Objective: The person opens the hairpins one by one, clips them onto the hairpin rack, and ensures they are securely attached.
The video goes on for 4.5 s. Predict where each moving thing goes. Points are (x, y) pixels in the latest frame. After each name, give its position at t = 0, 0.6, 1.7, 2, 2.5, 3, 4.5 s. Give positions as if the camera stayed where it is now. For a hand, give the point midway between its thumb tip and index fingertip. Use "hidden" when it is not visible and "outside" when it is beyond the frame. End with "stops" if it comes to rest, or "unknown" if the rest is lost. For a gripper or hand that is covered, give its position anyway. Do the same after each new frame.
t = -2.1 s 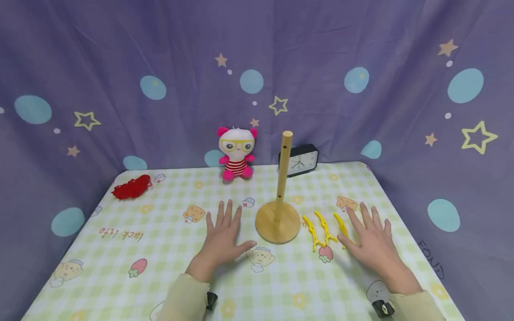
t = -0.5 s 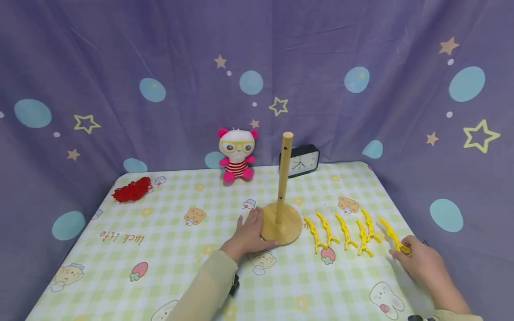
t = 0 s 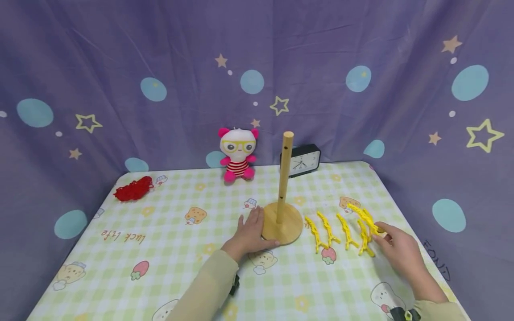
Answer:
yellow hairpin: (365, 218) (340, 215) (299, 213) (296, 213) (289, 212) (282, 213) (284, 215)
right hand: (368, 231) (346, 223) (307, 217) (303, 216) (294, 216) (287, 215) (322, 225)

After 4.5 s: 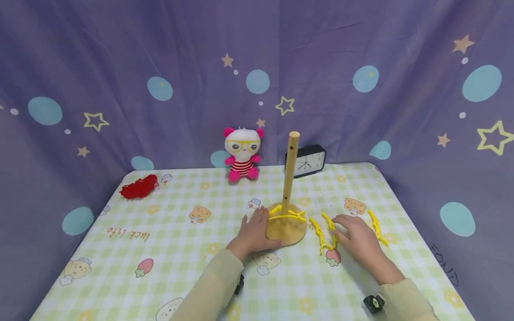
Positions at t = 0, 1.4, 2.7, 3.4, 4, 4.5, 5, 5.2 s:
yellow hairpin: (376, 226) (376, 226) (367, 213) (336, 212) (314, 212) (299, 210) (288, 211) (287, 211)
right hand: (327, 226) (374, 238) (368, 227) (340, 219) (324, 217) (306, 213) (295, 211) (294, 212)

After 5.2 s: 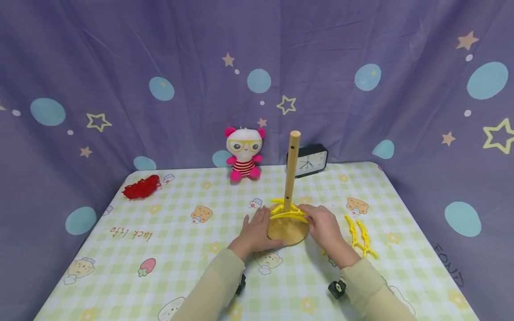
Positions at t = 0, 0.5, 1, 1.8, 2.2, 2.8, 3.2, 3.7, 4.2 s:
yellow hairpin: (365, 239) (365, 239) (365, 239) (365, 239) (365, 239) (364, 237) (364, 238) (365, 238) (367, 228)
right hand: (296, 212) (297, 212) (310, 215) (343, 227) (353, 237) (357, 248) (358, 254) (359, 253) (364, 239)

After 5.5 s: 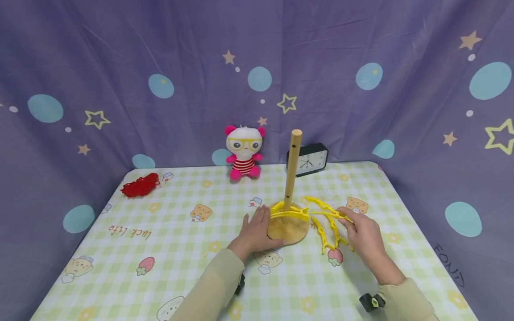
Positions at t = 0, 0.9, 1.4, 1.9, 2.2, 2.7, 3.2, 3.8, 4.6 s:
yellow hairpin: (324, 209) (293, 207) stops
right hand: (332, 215) (299, 208) (296, 208) (306, 213) (318, 217) (337, 227) (349, 237) (347, 250) (356, 234)

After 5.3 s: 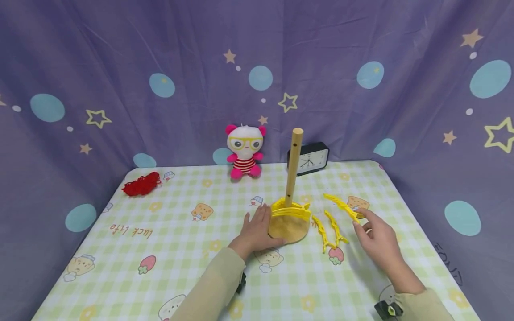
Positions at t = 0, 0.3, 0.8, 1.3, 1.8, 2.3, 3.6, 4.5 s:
yellow hairpin: (343, 207) (337, 206) (323, 207) (306, 204) (294, 204) stops
right hand: (349, 217) (344, 213) (333, 212) (313, 206) (300, 203) (303, 207) (333, 238) (333, 240)

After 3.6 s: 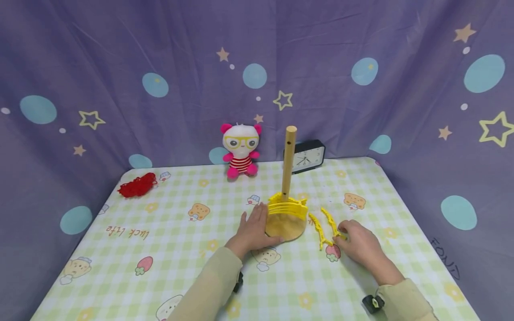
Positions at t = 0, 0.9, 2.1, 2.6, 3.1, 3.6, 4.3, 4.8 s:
yellow hairpin: (332, 223) (332, 223) (324, 199) (305, 196) (289, 198) stops
right hand: (330, 235) (330, 237) (333, 207) (314, 201) (299, 199) (298, 202) (317, 216) (318, 227)

